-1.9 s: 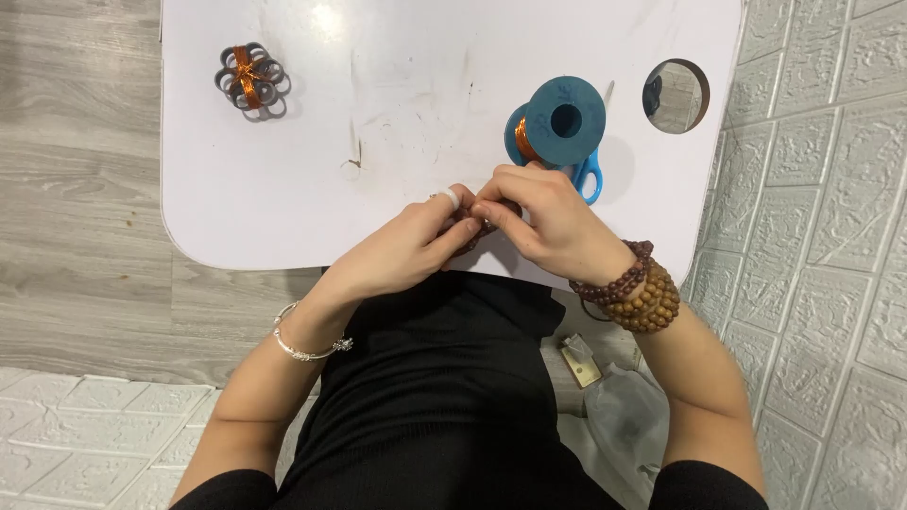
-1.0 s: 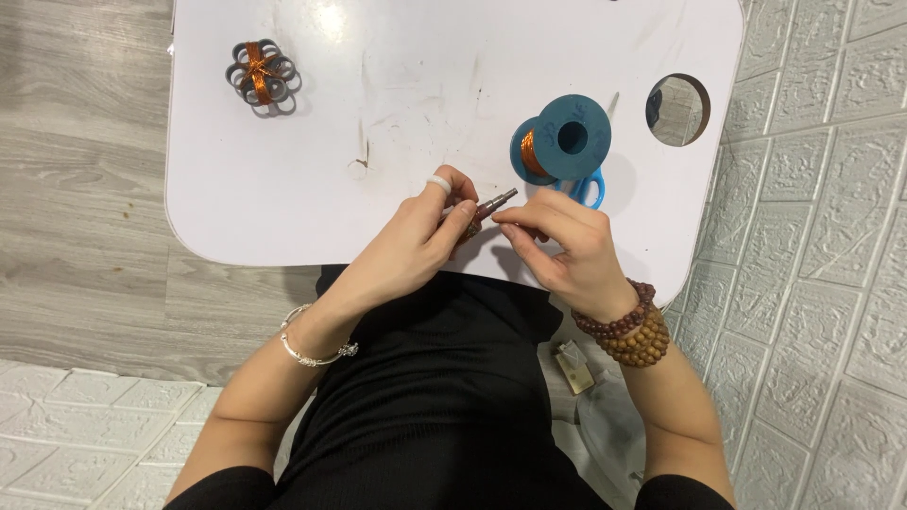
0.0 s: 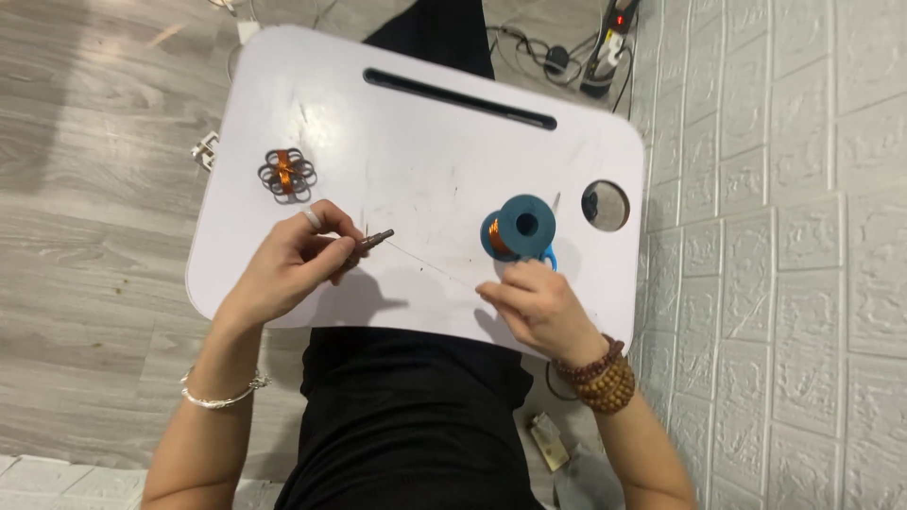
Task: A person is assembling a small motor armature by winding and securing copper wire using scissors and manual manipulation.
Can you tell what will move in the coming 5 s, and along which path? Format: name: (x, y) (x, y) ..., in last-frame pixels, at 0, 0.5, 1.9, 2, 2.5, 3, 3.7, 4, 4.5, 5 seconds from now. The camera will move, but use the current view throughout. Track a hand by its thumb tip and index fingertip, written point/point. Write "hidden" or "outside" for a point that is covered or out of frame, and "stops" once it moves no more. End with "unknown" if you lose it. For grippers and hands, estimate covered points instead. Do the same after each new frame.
copper-wound motor armature: (349, 251) (276, 235) (428, 177) stops
teal spool of copper wire: (519, 229) (519, 229) (519, 229) (531, 198) (507, 192) (498, 192) stops
thin copper wire strand: (429, 265) (538, 240) (487, 212) (471, 202) (459, 188) (453, 204) (435, 185) (419, 172) (398, 144) (365, 120)
left hand: (348, 244)/(356, 243) (298, 245)/(293, 219) (466, 217)/(472, 210) (459, 211)/(464, 203) (448, 187)/(452, 184) (439, 191)/(444, 186) (387, 143)/(393, 136) (349, 114)/(358, 103) (283, 52)/(295, 40) outside
right hand: (486, 290)/(482, 291) (550, 240)/(540, 238) (500, 211)/(501, 191) (501, 210)/(522, 191) (523, 215)/(511, 187) (463, 218)/(455, 215) (475, 231)/(465, 229) (476, 231)/(467, 227) (478, 230)/(469, 227) (474, 236)/(469, 227)

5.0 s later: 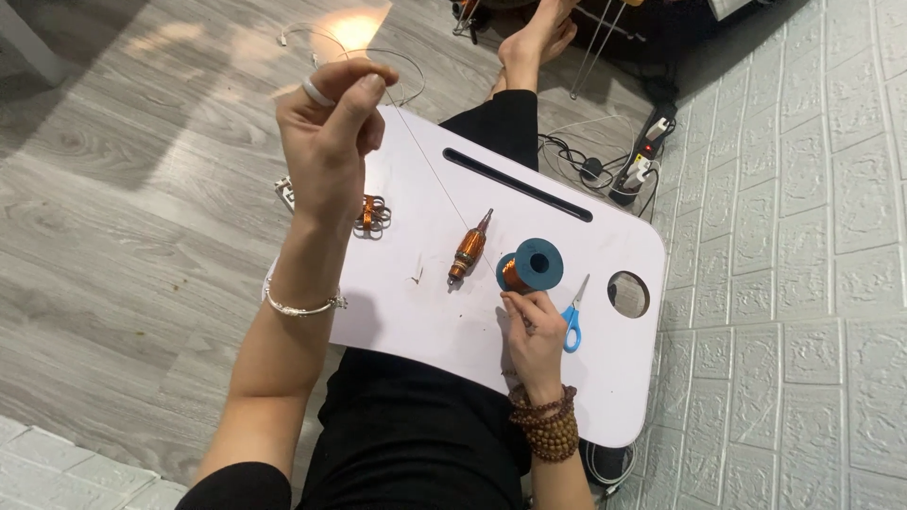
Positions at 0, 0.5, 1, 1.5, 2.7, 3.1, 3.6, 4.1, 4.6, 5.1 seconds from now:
thin copper wire strand: (445, 190) (406, 167) (417, 287) (512, 291) (439, 246) (422, 238) (395, 232) (387, 229) (356, 214) (499, 292)
left hand: (373, 86)/(377, 74) (298, 32)/(293, 21) (514, 388)/(520, 375) (508, 296)/(511, 291) (383, 212)/(386, 204) (337, 187)/(339, 180) (263, 163)/(264, 159) (222, 147)/(222, 143) (194, 135)/(194, 130) (473, 319)/(467, 313)

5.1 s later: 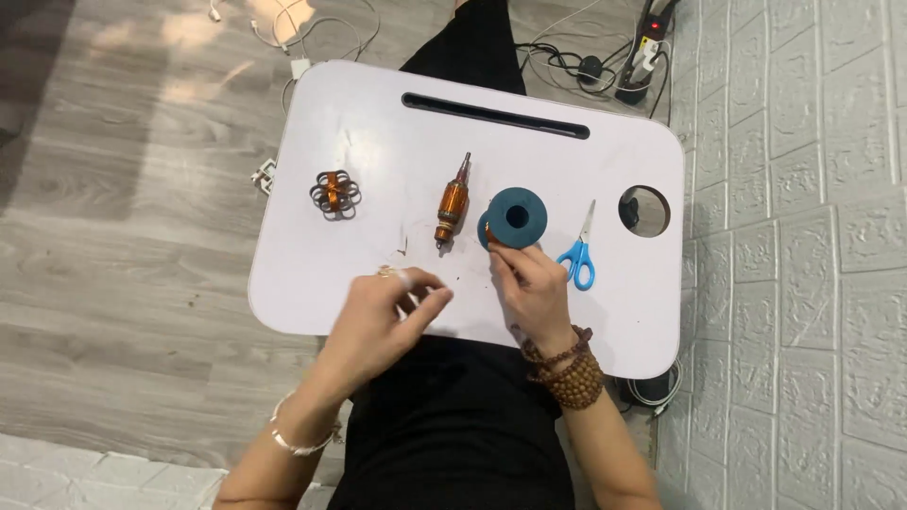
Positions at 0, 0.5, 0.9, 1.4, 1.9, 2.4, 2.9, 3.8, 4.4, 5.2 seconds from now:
teal spool of copper wire: (513, 221) (513, 221) (513, 221) (513, 221) (513, 221) (513, 221) (513, 221) (488, 219) (499, 223) (503, 216)
thin copper wire strand: (479, 255) (493, 220) (501, 225) (512, 232) (527, 266) (511, 226) (533, 262) (545, 272) (530, 241) (542, 257)
left hand: (447, 297)/(442, 290) (486, 170)/(465, 179) (557, 192)/(554, 185) (472, 270)/(476, 267) (513, 289)/(519, 289) (486, 243)/(499, 240) (521, 340)/(537, 329) (494, 243)/(514, 220) (508, 235)/(507, 240) (515, 233)/(517, 229)
right hand: (493, 252)/(485, 245) (496, 273)/(489, 259) (544, 251)/(550, 238) (542, 251)/(551, 217) (530, 249)/(530, 239) (522, 208)/(528, 204) (541, 267)/(531, 260) (572, 300)/(565, 291) (530, 248)/(523, 239) (561, 279)/(560, 285)

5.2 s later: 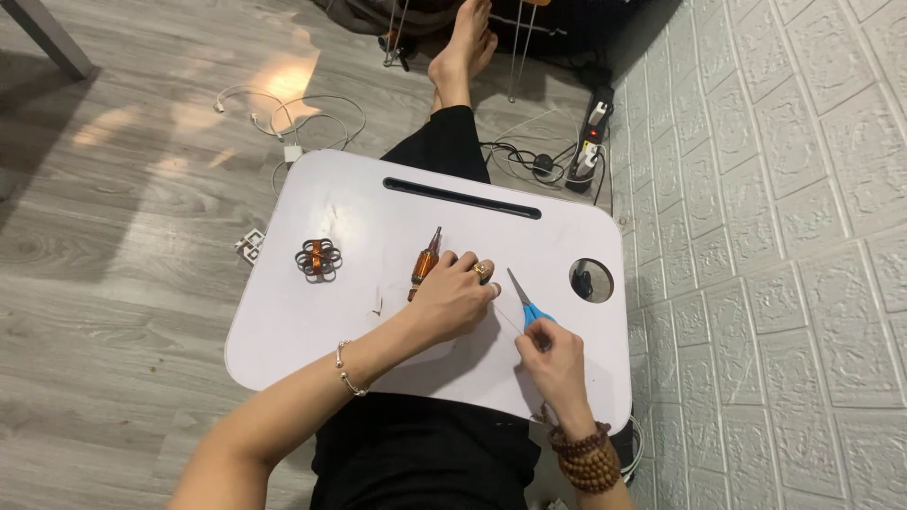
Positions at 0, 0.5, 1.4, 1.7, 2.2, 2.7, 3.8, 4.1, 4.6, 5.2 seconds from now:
teal spool of copper wire: (471, 282) (478, 282) (497, 289) (515, 288) (517, 291) (517, 295) (507, 296) (506, 294) (496, 297) (491, 299)
thin copper wire strand: (506, 320) (511, 334) (505, 338) hidden hidden hidden hidden hidden hidden hidden
left hand: (482, 298)/(484, 294) (496, 309)/(483, 270) (486, 310)/(519, 287) (548, 302)/(510, 260) (536, 308)/(520, 275) (517, 313)/(523, 285) (517, 320)/(530, 282) (499, 307)/(507, 282) (492, 322)/(510, 291) (515, 306)/(496, 281)
right hand: (523, 341)/(523, 347) (526, 355)/(526, 361) (507, 355)/(506, 355) (502, 349)/(502, 347) (493, 343)/(494, 343) (483, 332)/(487, 345) (483, 327)/(483, 332) (488, 327)/(486, 335) (483, 327)/(480, 328) (478, 331)/(479, 343)

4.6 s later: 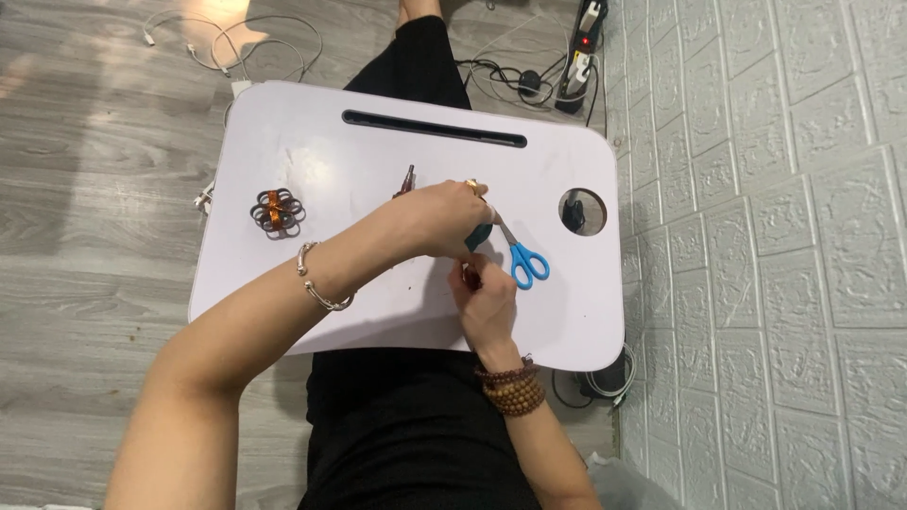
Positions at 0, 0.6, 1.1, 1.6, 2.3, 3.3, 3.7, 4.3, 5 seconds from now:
teal spool of copper wire: (473, 232) (469, 234) (473, 236) (477, 238) (464, 240) (505, 215) (483, 192) (498, 177) (496, 172)
left hand: (469, 259)/(488, 225) (493, 239)/(472, 214) (481, 239)/(480, 223) (502, 192)/(466, 190) (467, 270)/(472, 194) (506, 220)/(516, 203) (502, 169)/(497, 165) (511, 156)/(500, 152) (504, 183)/(534, 136)
right hand: (459, 264)/(456, 265) (455, 268)/(457, 281) (466, 268)/(463, 284) (440, 269)/(455, 280) (489, 293)/(488, 276) (460, 262)/(464, 263) (492, 230)/(488, 247) (472, 210)/(472, 199) (476, 214)/(473, 213)

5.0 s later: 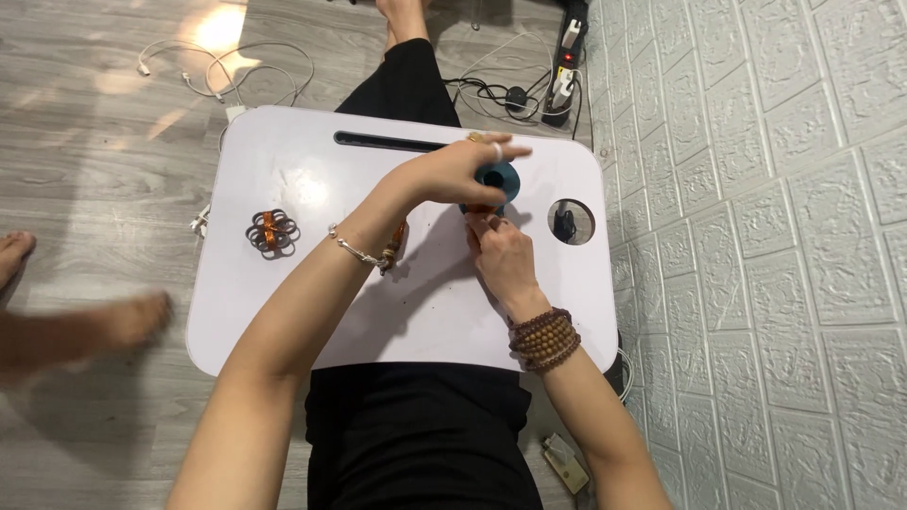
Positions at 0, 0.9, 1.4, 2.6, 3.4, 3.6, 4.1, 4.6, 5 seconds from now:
copper-wound motor armature: (395, 238) (395, 238) (385, 237) (179, 263) (172, 345) (158, 333) (149, 300) (107, 278) (114, 286)
teal spool of copper wire: (492, 187) (492, 221) (492, 239) stops
thin copper wire strand: hidden hidden (454, 227) hidden hidden hidden (470, 264) stops
white lap table: (408, 244) (408, 244) (408, 244) (413, 245) (409, 308) (396, 309) (386, 274) (361, 268) (333, 278)
left hand: (500, 197)/(528, 151) (547, 201)/(514, 175) (408, 244)/(374, 239) (172, 256)/(197, 264) (177, 329)/(194, 339) (149, 320)/(167, 338) (123, 295)/(132, 286) (121, 279)/(116, 265) (98, 279)/(111, 278)
right hand: (473, 228)/(471, 227) (482, 236)/(485, 235) (463, 244)/(458, 240) (601, 279)/(611, 248) (598, 320)/(610, 292) (590, 315)/(597, 286) (593, 302)/(601, 273) (591, 328)/(604, 299) (569, 337)/(568, 336)

